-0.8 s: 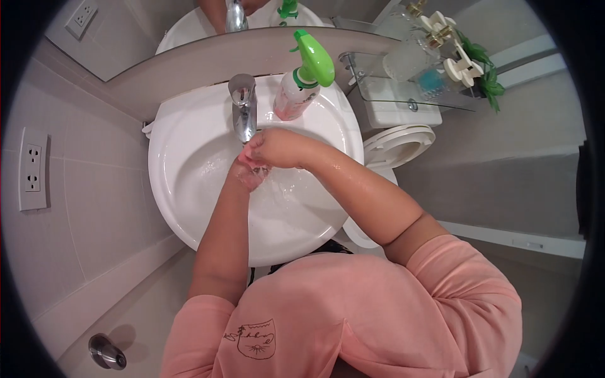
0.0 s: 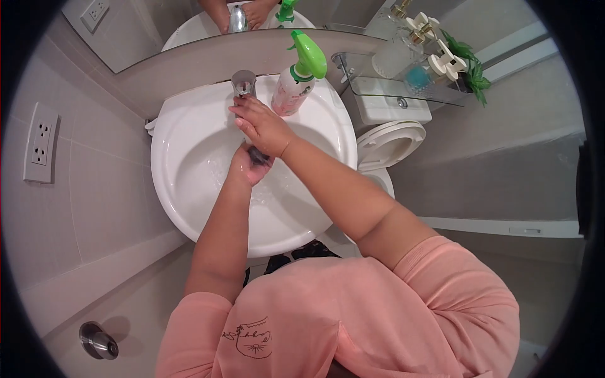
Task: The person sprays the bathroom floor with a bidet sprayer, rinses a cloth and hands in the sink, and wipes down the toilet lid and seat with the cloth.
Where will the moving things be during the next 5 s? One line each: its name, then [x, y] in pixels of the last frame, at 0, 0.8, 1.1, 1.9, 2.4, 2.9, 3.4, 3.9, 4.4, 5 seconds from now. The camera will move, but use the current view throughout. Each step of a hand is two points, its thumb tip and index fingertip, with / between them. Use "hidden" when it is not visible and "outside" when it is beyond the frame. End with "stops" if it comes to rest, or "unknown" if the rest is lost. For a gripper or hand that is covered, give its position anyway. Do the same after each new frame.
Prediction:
gray cleaning cloth: [258, 155] [249, 152] [262, 163] [281, 147] [270, 163] [284, 179] [290, 185] [295, 190] [384, 188] [402, 186]
left hand: [253, 138]/[261, 136] [250, 143]/[253, 141] [267, 160]/[270, 160] [316, 185]/[307, 181] [282, 184]/[270, 186] [300, 188]/[279, 190] [270, 160]/[271, 159] [287, 170]/[286, 166] [378, 192]/[377, 181] [401, 184]/[397, 186]
right hand: [238, 122]/[233, 108] [242, 128]/[241, 83] [268, 155]/[281, 135] [272, 158]/[260, 143] [296, 164]/[292, 140] [294, 175]/[282, 167] [284, 171]/[283, 172] [290, 187]/[293, 189] [388, 202]/[395, 198] [405, 192]/[405, 195]

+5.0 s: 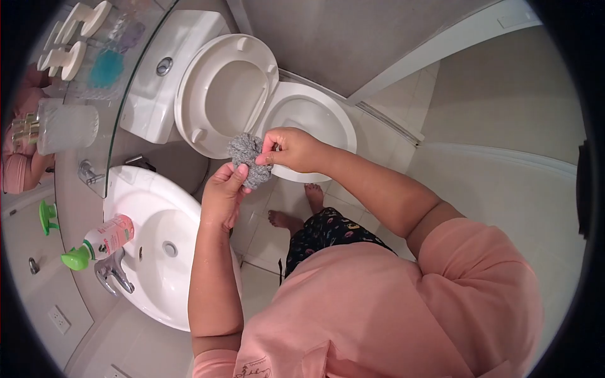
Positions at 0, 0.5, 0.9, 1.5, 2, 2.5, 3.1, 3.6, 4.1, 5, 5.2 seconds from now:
gray cleaning cloth: [250, 159] [253, 168] [278, 173] [218, 61] [221, 67] [238, 65] [268, 68] [268, 76] [274, 79] [224, 142] [209, 136]
left hand: [242, 165]/[248, 163] [249, 161]/[246, 159] [249, 169]/[244, 165] [196, 172]/[194, 160] [197, 172]/[194, 159] [203, 174]/[199, 162] [204, 175]/[199, 167] [209, 172]/[202, 165] [209, 174]/[202, 169] stops
right hand: [260, 163]/[270, 157] [289, 169]/[286, 144] [291, 180]/[283, 165] [199, 89]/[200, 71] [210, 82]/[204, 69] [229, 75]/[225, 62] [248, 80]/[255, 75] [254, 86]/[261, 80] [259, 85]/[269, 79] [213, 156]/[219, 141] [193, 151]/[201, 134]

